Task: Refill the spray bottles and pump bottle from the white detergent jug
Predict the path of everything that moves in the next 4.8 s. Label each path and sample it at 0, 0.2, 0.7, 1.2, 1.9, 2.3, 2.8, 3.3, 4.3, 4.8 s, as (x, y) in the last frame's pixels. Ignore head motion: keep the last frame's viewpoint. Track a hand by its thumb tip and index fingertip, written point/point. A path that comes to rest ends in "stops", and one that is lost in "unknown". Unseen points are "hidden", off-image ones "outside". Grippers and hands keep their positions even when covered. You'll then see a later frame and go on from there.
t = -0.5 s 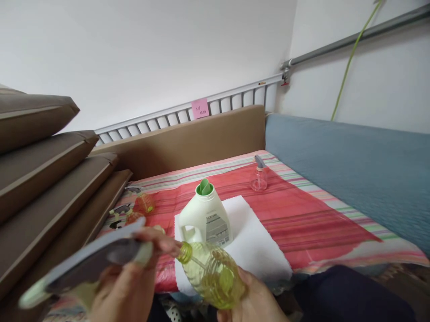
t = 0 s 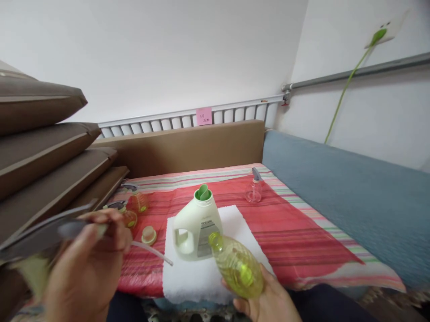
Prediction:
yellow ribbed spray bottle: (237, 267) (256, 248) (263, 207) (282, 180) (272, 178) (271, 178) (270, 175) (269, 176) (268, 172) (265, 167)
gray and pale green spray head with tube: (54, 240) (140, 226) (167, 225) (185, 219) (193, 217) stops
white detergent jug: (198, 226) (198, 226) (199, 228) (212, 225) (220, 222) stops
left hand: (98, 226)/(98, 221) (165, 222)/(161, 227) (182, 227)/(182, 223) (193, 225)/(195, 228) (198, 223)/(203, 224) (197, 223)/(203, 221) (197, 225)/(202, 227) (197, 225)/(203, 227) (197, 226)/(202, 229) (197, 225)/(203, 220)
right hand: (256, 262)/(237, 259) (278, 249)/(259, 241) (279, 204)/(266, 199) (298, 169)/(282, 175) (287, 163)/(275, 170) (286, 163)/(274, 169) (284, 160)/(274, 168) (283, 159)/(274, 166) (279, 154)/(272, 159) (270, 151)/(266, 151)

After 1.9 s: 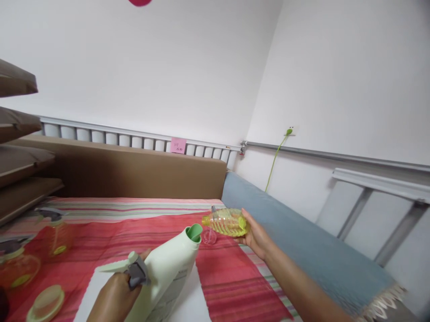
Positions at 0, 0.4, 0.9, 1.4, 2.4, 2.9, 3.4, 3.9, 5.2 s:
yellow ribbed spray bottle: (227, 223) (226, 222) (225, 220) (225, 221) (224, 218) (222, 213) (198, 210) (189, 210) (181, 210)
gray and pale green spray head with tube: (134, 269) (134, 271) (135, 270) (135, 271) (135, 273) (134, 273) (116, 285) (108, 292) (102, 298)
white detergent jug: (167, 276) (168, 275) (166, 275) (165, 277) (167, 274) (167, 276) (150, 288) (143, 291) (133, 297)
left hand: (137, 280)/(144, 279) (136, 280)/(146, 275) (135, 282)/(141, 285) (136, 283)/(143, 285) (135, 283)/(141, 288) (135, 283)/(146, 273) (123, 294)/(136, 264) (113, 306)/(128, 268) (108, 309)/(122, 270)
right hand: (239, 211)/(230, 215) (239, 209)/(229, 214) (237, 207)/(229, 213) (237, 206)/(229, 211) (234, 202)/(229, 205) (227, 198)/(225, 196) (195, 200)/(199, 188) (187, 198)/(191, 186) (181, 199)/(186, 185)

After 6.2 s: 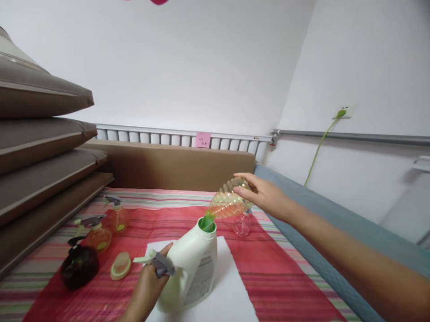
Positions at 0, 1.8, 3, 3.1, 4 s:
yellow ribbed spray bottle: (230, 199) hidden (188, 318) outside outside
gray and pale green spray head with tube: (159, 262) (72, 258) (129, 280) (131, 285) (121, 283)
white detergent jug: (191, 266) (196, 255) stops
left hand: (171, 269)/(173, 246) (88, 235)/(96, 221) (154, 273)/(163, 279) (162, 281)/(166, 294) (142, 275)/(148, 295)

